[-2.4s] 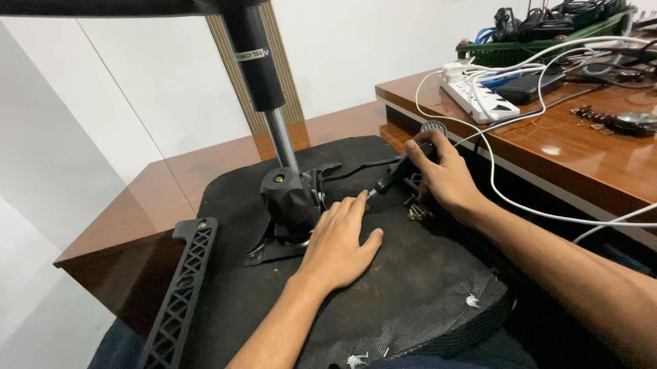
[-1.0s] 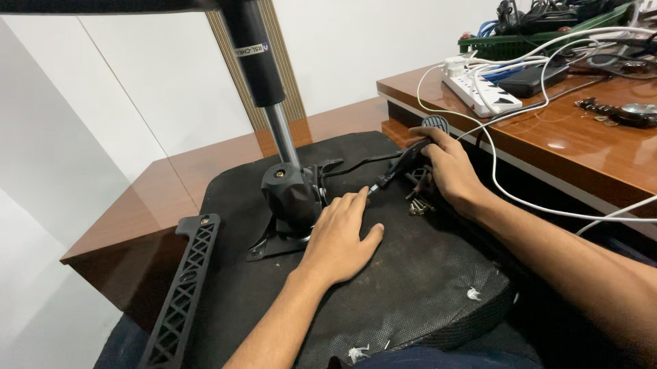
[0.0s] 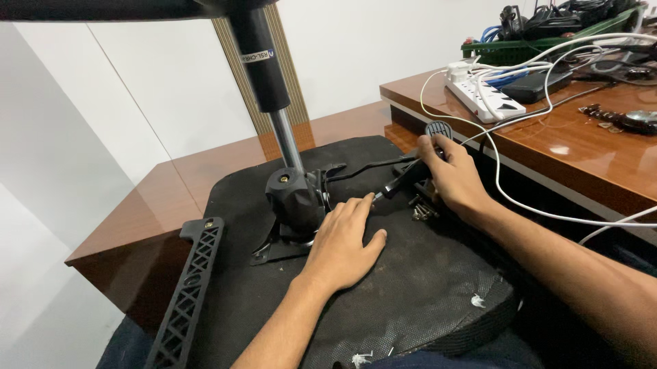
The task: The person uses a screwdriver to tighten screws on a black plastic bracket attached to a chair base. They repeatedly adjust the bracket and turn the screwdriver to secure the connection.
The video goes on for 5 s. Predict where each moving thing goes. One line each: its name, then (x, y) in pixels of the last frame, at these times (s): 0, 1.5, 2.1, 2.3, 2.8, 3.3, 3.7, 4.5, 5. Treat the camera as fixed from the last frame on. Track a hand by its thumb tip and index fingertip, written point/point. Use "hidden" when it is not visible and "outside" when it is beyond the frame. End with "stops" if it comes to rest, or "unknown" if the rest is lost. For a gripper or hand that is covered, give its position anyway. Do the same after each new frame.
black-handled screwdriver: (404, 178) (367, 155) (375, 152) (375, 152) (372, 153) stops
left hand: (382, 234)/(368, 194) (385, 232)/(387, 230) (383, 233)/(387, 227) (376, 220)/(378, 208) (320, 183)/(325, 185) (317, 188)/(323, 192) (313, 187)/(312, 178) (313, 189)/(315, 184) (313, 188)/(314, 184)
right hand: (421, 140)/(422, 159) (368, 158)/(370, 133) (386, 147)/(400, 130) (397, 133)/(399, 131) (396, 131)/(397, 130) (386, 138)/(391, 129) (387, 140)/(396, 123) (390, 140)/(394, 129) (389, 142)/(388, 123)

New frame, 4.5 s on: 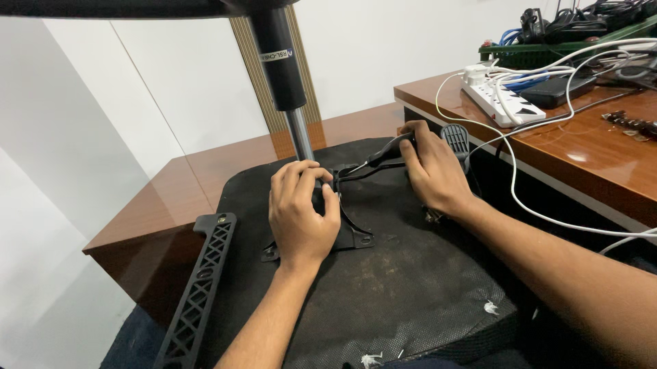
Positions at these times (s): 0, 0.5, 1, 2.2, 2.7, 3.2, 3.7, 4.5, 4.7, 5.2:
left hand: (325, 188)/(327, 183) (326, 187)/(326, 184) (326, 187)/(328, 184) (327, 179)/(299, 166) (326, 182)/(300, 168) (327, 180)/(299, 167) (327, 181)/(301, 168) (327, 181)/(301, 168) (327, 182)/(300, 168) (328, 186)/(332, 183)
right hand: (404, 142)/(408, 131) (402, 144)/(402, 125) (405, 143)/(406, 124) (404, 136)/(408, 130) (400, 146)/(405, 121) (401, 149)/(411, 132) (399, 143)/(406, 131) (391, 150)/(405, 132) (397, 149)/(410, 112) (395, 147)/(406, 124)

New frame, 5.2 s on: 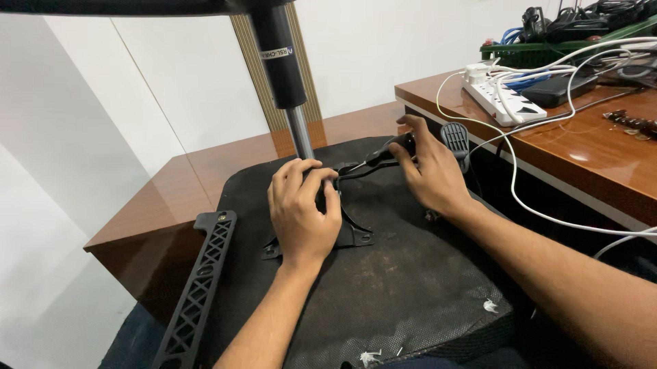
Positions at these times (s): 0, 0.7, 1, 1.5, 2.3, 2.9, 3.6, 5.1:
right hand: (396, 146)/(407, 123) (400, 146)/(405, 120) (400, 146)/(399, 121) (398, 144)/(408, 123) (409, 159)/(405, 127) (397, 146)/(404, 124) (398, 147)/(408, 129) (401, 143)/(403, 125)

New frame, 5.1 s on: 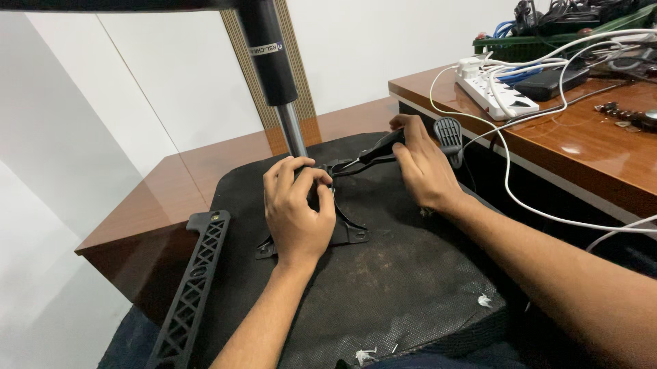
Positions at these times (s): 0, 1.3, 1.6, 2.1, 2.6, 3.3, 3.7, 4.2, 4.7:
left hand: (321, 185)/(326, 188) (320, 185)/(326, 188) (320, 184)/(325, 188) (320, 185)/(325, 188) (321, 186)/(326, 188) (321, 186)/(326, 188) (320, 186)/(325, 189) (328, 180)/(288, 165) (323, 179)/(289, 164)

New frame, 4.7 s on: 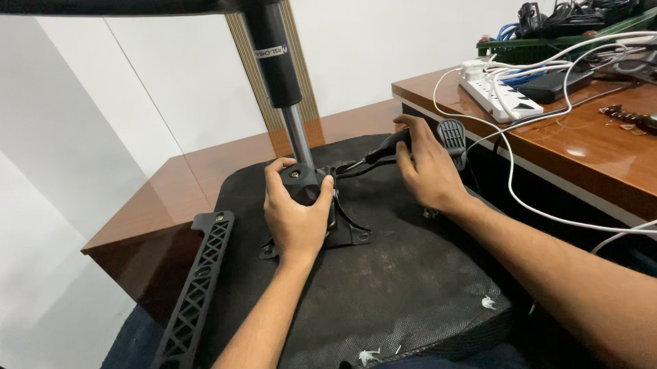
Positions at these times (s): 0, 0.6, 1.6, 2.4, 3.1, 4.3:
black-handled screwdriver: (380, 152) (379, 152) (386, 133) (357, 147) (356, 143) (365, 146)
right hand: (397, 144)/(400, 117) (392, 144)/(404, 130) (390, 137)/(407, 117) (364, 134)/(368, 111) (361, 120)/(368, 105) (376, 123)/(373, 112)

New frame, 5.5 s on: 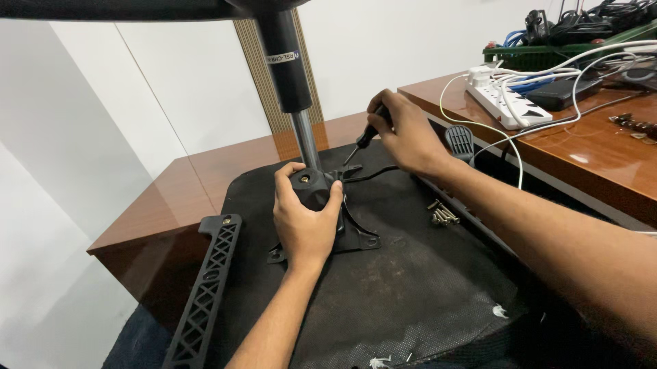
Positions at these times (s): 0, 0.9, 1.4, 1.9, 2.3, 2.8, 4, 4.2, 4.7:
black-handled screwdriver: (368, 134) (372, 143) (376, 141) (377, 139) (381, 137) (377, 139) (379, 139) (381, 137) (379, 142)
right hand: (372, 118)/(378, 114) (376, 132)/(382, 126) (379, 120)/(387, 117) (380, 118)/(377, 106) (382, 123)/(384, 98) (382, 121)/(390, 121) (386, 119)/(399, 120) (382, 113)/(390, 99) (387, 127)/(392, 125)

